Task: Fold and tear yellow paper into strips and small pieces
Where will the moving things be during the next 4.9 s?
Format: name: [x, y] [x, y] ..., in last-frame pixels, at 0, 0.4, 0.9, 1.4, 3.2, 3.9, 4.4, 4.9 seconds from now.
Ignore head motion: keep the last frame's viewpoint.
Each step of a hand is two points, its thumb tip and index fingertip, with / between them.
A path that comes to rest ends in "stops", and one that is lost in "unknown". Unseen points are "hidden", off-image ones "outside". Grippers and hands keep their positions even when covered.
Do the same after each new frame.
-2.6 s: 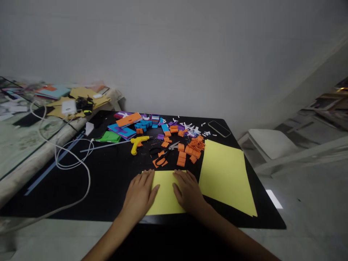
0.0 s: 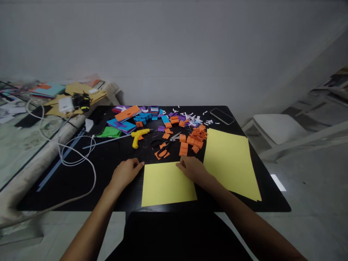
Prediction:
yellow paper sheet: [168, 183] [167, 184] [166, 182] [164, 180] [174, 150] [174, 148] [178, 171] [174, 175]
left hand: [143, 163]/[138, 170] [143, 163]/[139, 170] [146, 168]/[146, 164] [146, 168]/[147, 164] [157, 139]/[155, 139] [159, 143]/[157, 139] [152, 148]/[152, 152] [160, 152]/[159, 155]
right hand: [179, 165]/[181, 167] [187, 198]/[179, 177] [183, 191]/[180, 178] [181, 185]/[179, 178] [187, 139]/[193, 139] [190, 141]/[191, 138] [193, 147]/[191, 144] [173, 154]/[176, 158]

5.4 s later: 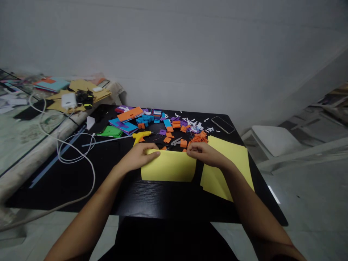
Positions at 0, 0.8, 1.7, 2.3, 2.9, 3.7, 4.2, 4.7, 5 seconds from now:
yellow paper sheet: [169, 166] [158, 186] [173, 171] [170, 178] [172, 173] [176, 157] [172, 186] [175, 187] [172, 195]
left hand: [160, 154]/[159, 157] [169, 163]/[164, 167] [160, 147]/[158, 150] [161, 149]/[158, 152] [165, 155]/[162, 158] [157, 147]/[155, 151] [170, 159]/[174, 150] [166, 155]/[164, 156] [164, 164]/[165, 163]
right hand: [186, 154]/[189, 156] [180, 159]/[183, 161] [188, 158]/[189, 159] [181, 163]/[182, 166] [184, 153]/[185, 156] [191, 147]/[193, 144] [177, 157]/[177, 158] [186, 157]/[183, 155] [184, 168]/[177, 162]

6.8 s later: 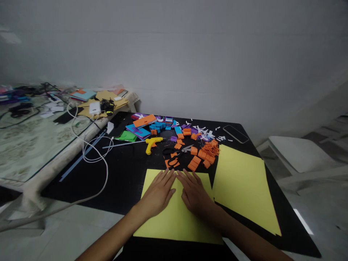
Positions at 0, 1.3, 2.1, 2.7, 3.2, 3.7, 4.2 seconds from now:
yellow paper sheet: [177, 205] [177, 206] [177, 205] [175, 205] [173, 199] [171, 198] [152, 195]
left hand: [174, 189]/[178, 174] [174, 188]/[177, 174] [173, 188]/[177, 173] [171, 189]/[174, 173] [170, 190]/[170, 175] [167, 194]/[165, 176] [165, 203]/[163, 175]
right hand: [186, 191]/[176, 175] [184, 190]/[177, 173] [184, 190]/[178, 172] [184, 189]/[177, 172] [181, 198]/[180, 179] [183, 196]/[182, 176] [182, 211]/[180, 186]

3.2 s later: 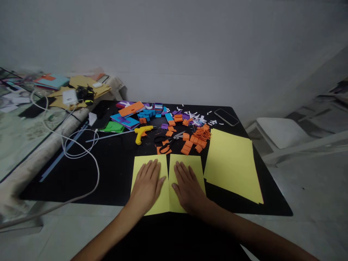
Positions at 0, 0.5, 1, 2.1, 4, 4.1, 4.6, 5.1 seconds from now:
yellow paper sheet: [167, 186] [165, 185] [145, 184] [142, 185] [163, 167] [165, 168] [164, 174] [165, 178]
yellow paper half sheet: hidden hidden [188, 184] [224, 152] stops
left hand: [164, 177]/[162, 163] [160, 182]/[158, 164] [159, 190]/[155, 164] [149, 178]/[147, 170] [166, 150]/[170, 154] [171, 150]/[173, 152] [178, 154]/[175, 153] [178, 152]/[176, 150]
right hand: [175, 183]/[172, 166] [176, 181]/[175, 163] [176, 195]/[173, 173] [238, 151]/[237, 145] [175, 151]/[177, 150] [175, 151]/[177, 150] [179, 147]/[178, 148] [175, 152]/[177, 154]

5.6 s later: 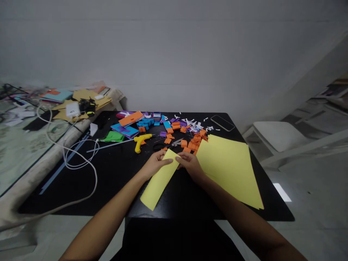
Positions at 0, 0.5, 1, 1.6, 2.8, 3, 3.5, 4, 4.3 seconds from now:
yellow paper sheet: [160, 180] [160, 182] [159, 187] [157, 190] stops
left hand: [175, 160]/[172, 158] [175, 162]/[173, 158] [173, 161]/[172, 162] stops
right hand: [174, 157]/[175, 158] [174, 159]/[176, 156] [173, 161]/[173, 157] [172, 165]/[172, 159] stops

